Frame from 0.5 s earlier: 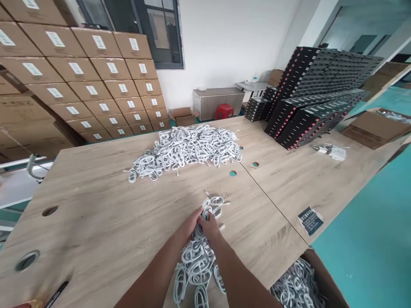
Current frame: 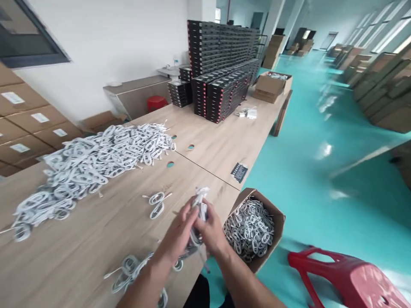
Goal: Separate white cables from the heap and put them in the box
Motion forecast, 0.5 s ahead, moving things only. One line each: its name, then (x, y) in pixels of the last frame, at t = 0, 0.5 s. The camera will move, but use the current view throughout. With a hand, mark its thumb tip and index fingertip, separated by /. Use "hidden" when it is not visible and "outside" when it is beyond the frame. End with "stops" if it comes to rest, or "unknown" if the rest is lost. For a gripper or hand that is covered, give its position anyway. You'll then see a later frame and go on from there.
bunch of coiled white cables: (196, 222) (265, 234)
left hand: (195, 207)/(196, 197) (248, 236)/(239, 225)

